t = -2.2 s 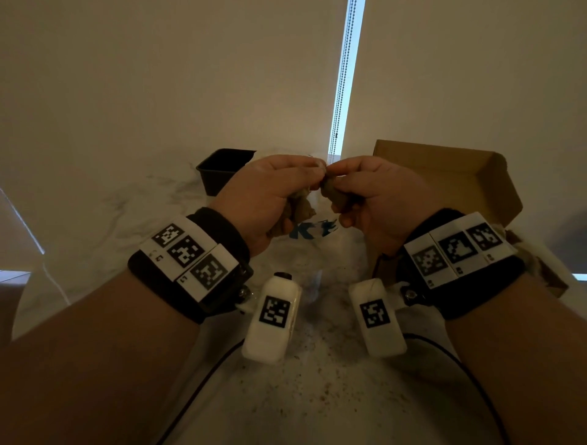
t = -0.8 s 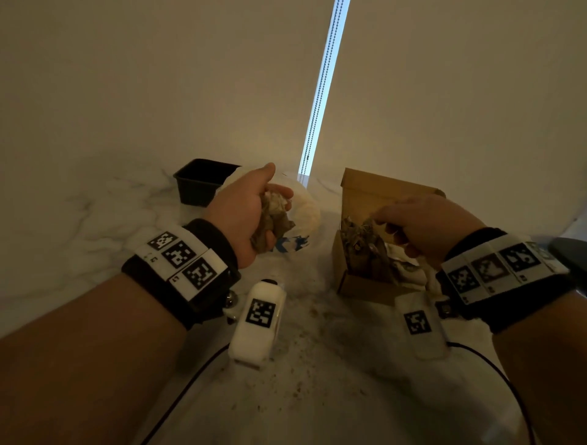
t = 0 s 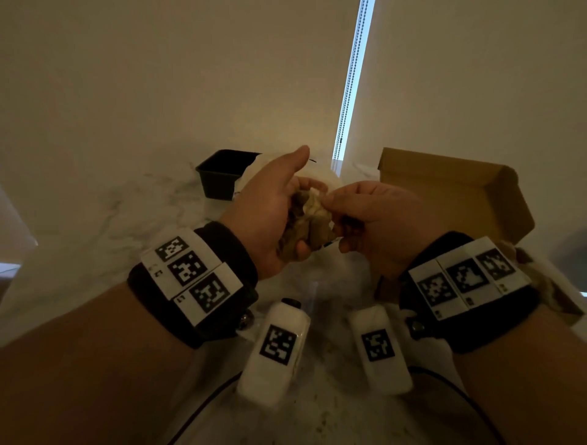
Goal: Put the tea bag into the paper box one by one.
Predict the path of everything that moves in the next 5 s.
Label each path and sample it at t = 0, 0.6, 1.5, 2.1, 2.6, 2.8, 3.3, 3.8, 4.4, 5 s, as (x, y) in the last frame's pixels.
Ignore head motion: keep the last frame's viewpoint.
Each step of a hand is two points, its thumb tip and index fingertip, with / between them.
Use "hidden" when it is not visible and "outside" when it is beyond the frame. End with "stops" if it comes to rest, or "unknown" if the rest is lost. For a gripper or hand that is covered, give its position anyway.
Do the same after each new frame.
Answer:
bunch of tea bags: (305, 225) (305, 225) (270, 188) (258, 185) (261, 190) (279, 213) (297, 251) (299, 223) (300, 224) (328, 238)
cream tea bag: (314, 205) (326, 193) (360, 205) (370, 222) (352, 237) (371, 168) (384, 164) (340, 199) (333, 198) (463, 211)
left hand: (306, 148)/(333, 191) (315, 179)/(324, 192) (269, 158)/(272, 148) (258, 153)/(259, 140) (266, 156)/(266, 145) (293, 180)/(302, 173) (330, 225)/(327, 229) (325, 188)/(322, 192) (326, 190)/(318, 192) (345, 187)/(340, 207)
right hand: (322, 197)/(323, 205) (339, 170)/(340, 188) (353, 197)/(338, 192) (370, 206)/(358, 193) (357, 219)/(329, 202) (373, 167)/(364, 129) (379, 158)/(378, 128) (341, 183)/(336, 173) (335, 190)/(330, 185) (462, 206)/(455, 197)

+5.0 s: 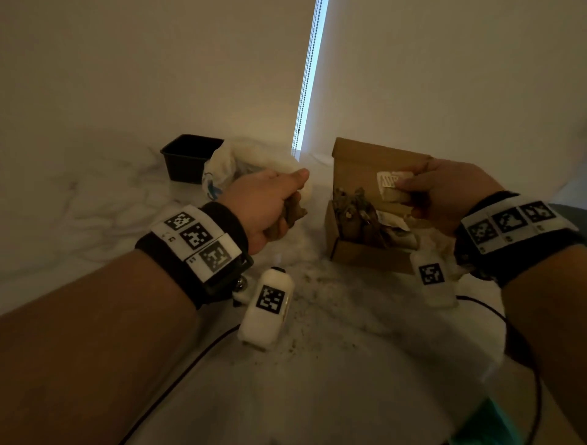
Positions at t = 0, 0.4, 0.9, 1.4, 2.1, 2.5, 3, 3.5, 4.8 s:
bunch of tea bags: (293, 210) (293, 211) (273, 192) (267, 197) (253, 198) (252, 199) (270, 212) (243, 187) (263, 198)
cream tea bag: (394, 186) (402, 226) (387, 220) hidden hidden hidden hidden hidden hidden
brown tea bag: hidden hidden hidden (278, 188) (310, 173) (320, 162) (317, 160) (330, 164) (313, 185)
left hand: (306, 166)/(302, 184) (308, 165)/(304, 184) (251, 127)/(284, 164) (279, 155)/(283, 174) (267, 158)/(268, 167) (269, 161)/(273, 159) (300, 191)/(303, 180) (263, 149)/(266, 152) (290, 159)/(294, 168)
right hand: (396, 184)/(391, 178) (403, 231)/(402, 222) (323, 169)/(333, 178) (280, 190)/(277, 182) (320, 177)/(314, 156) (323, 158)/(317, 149) (318, 154)/(314, 148) (327, 156)/(324, 148) (300, 168)/(296, 172)

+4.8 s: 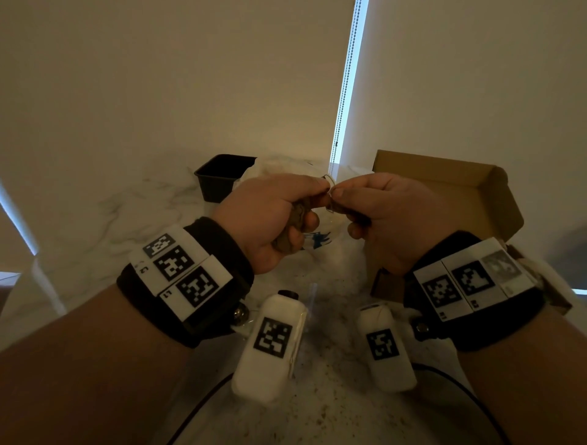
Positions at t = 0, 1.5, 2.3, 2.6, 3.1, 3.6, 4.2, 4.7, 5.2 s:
bunch of tea bags: (292, 225) (278, 207) (275, 192) (281, 195) (293, 200) (306, 205) (291, 196) (304, 222) (295, 223)
brown tea bag: (349, 209) (357, 197) (337, 222) (386, 165) (388, 163) (368, 182) (339, 200) (374, 188) (440, 228)
left hand: (322, 180)/(327, 189) (296, 164)/(299, 166) (293, 155)/(299, 157) (302, 176)/(306, 183) (298, 193)/(308, 192) (336, 219)/(348, 215) (323, 180)/(329, 174) (331, 178)/(333, 178) (316, 175)/(319, 188)
right hand: (335, 190)/(330, 194) (351, 192)/(346, 168) (329, 224)/(306, 209) (384, 167)/(352, 138) (399, 142)/(373, 130) (369, 164)/(355, 157) (340, 180)/(325, 176) (379, 174)/(371, 165) (436, 214)/(432, 212)

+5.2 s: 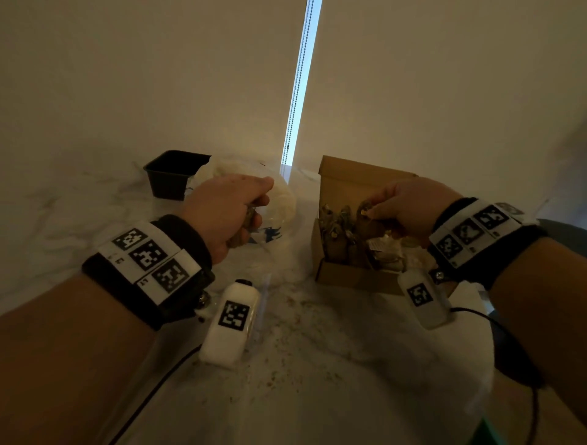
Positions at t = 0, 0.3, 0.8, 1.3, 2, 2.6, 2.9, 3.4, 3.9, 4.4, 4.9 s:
bunch of tea bags: (248, 217) (243, 218) (243, 211) (234, 198) hidden hidden hidden hidden hidden hidden hidden
brown tea bag: (369, 223) (370, 245) (356, 245) hidden hidden hidden hidden hidden hidden hidden hidden
brown tea bag: hidden hidden hidden (241, 203) (315, 204) (303, 210) (298, 210) (300, 222) (305, 210) (299, 227) (303, 188)
brown tea bag: hidden hidden hidden hidden (224, 193) (241, 217) (232, 194) (217, 156) (195, 151) (190, 145) (216, 169)
left hand: (268, 175)/(271, 187) (258, 164)/(270, 186) (220, 138)/(273, 179) (212, 125)/(263, 164) (226, 145)/(247, 170) (275, 187)/(276, 192) (284, 201)/(284, 205) (224, 142)/(230, 144) (214, 140)/(220, 136) (208, 132)/(215, 131) (266, 197)/(271, 196)
right hand: (367, 212)/(364, 210) (360, 237)/(356, 233) (358, 204)/(357, 208) (236, 194)/(243, 209) (300, 184)/(290, 184) (285, 183)/(283, 185) (279, 183)/(278, 187) (279, 190)/(265, 202) (298, 182)/(268, 183) (270, 217)/(262, 210) (303, 179)/(286, 159)

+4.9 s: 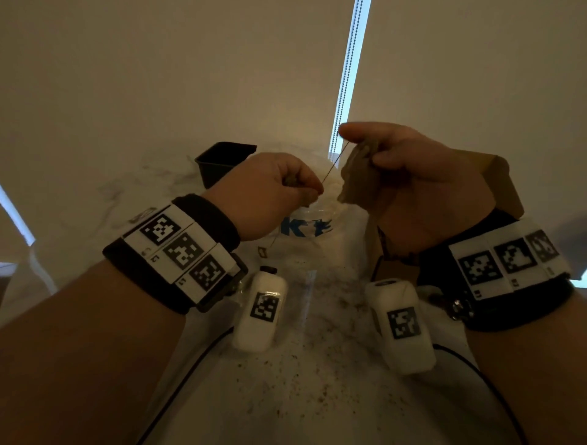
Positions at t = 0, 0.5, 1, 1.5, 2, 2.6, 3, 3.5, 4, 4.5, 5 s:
brown tea bag: (360, 174) (383, 167) (369, 171) (345, 201) (335, 190) (328, 195) (332, 192) (333, 194) (441, 193) (429, 240) (413, 233)
brown tea bag: (263, 156) (290, 181) (291, 183) (309, 168) (295, 168) (288, 167) (290, 167) hidden hidden hidden (299, 186)
left hand: (317, 186)/(322, 185) (315, 189)/(323, 187) (320, 195)/(327, 195) (345, 172)/(349, 168) (331, 172)/(327, 159) (324, 174)/(323, 175) (327, 175)/(326, 167) (330, 174)/(329, 177) (326, 157)/(327, 171) (317, 157)/(321, 172) (270, 107)/(326, 160)
right hand: (362, 163)/(343, 139) (396, 149)/(370, 132) (375, 154)/(365, 140) (341, 176)/(326, 176) (337, 172)/(332, 163) (332, 182)/(321, 159) (333, 177)/(326, 183) (334, 180)/(328, 185) (441, 185)/(437, 184) (414, 216)/(418, 219) (341, 165)/(341, 167)

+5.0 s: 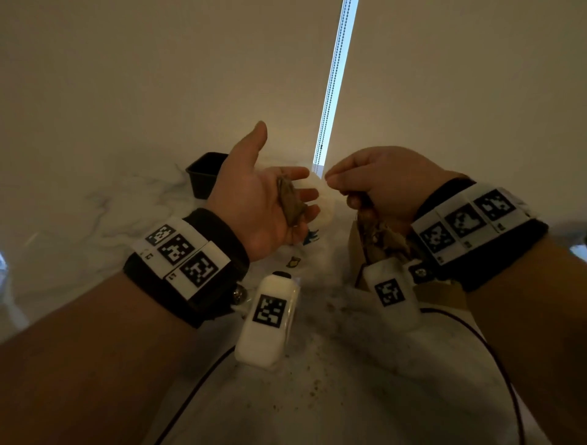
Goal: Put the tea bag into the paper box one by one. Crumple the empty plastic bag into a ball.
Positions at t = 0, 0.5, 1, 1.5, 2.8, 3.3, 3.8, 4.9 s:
brown tea bag: (290, 199) (303, 214) (344, 200) (350, 211) (346, 187) (319, 204) (309, 202) (389, 177)
left hand: (266, 129)/(314, 176) (287, 139)/(333, 193) (305, 193)/(313, 206) (289, 173)/(292, 180) (325, 217)/(336, 214) (317, 186)/(321, 180) (309, 181)/(308, 182) (280, 149)/(278, 155)
right hand: (328, 181)/(328, 183) (302, 201)/(306, 205) (335, 183)/(336, 177) (334, 174)/(314, 177) (346, 173)/(338, 165) (319, 184)/(307, 177) (314, 195)/(311, 178) (385, 168)/(385, 174)

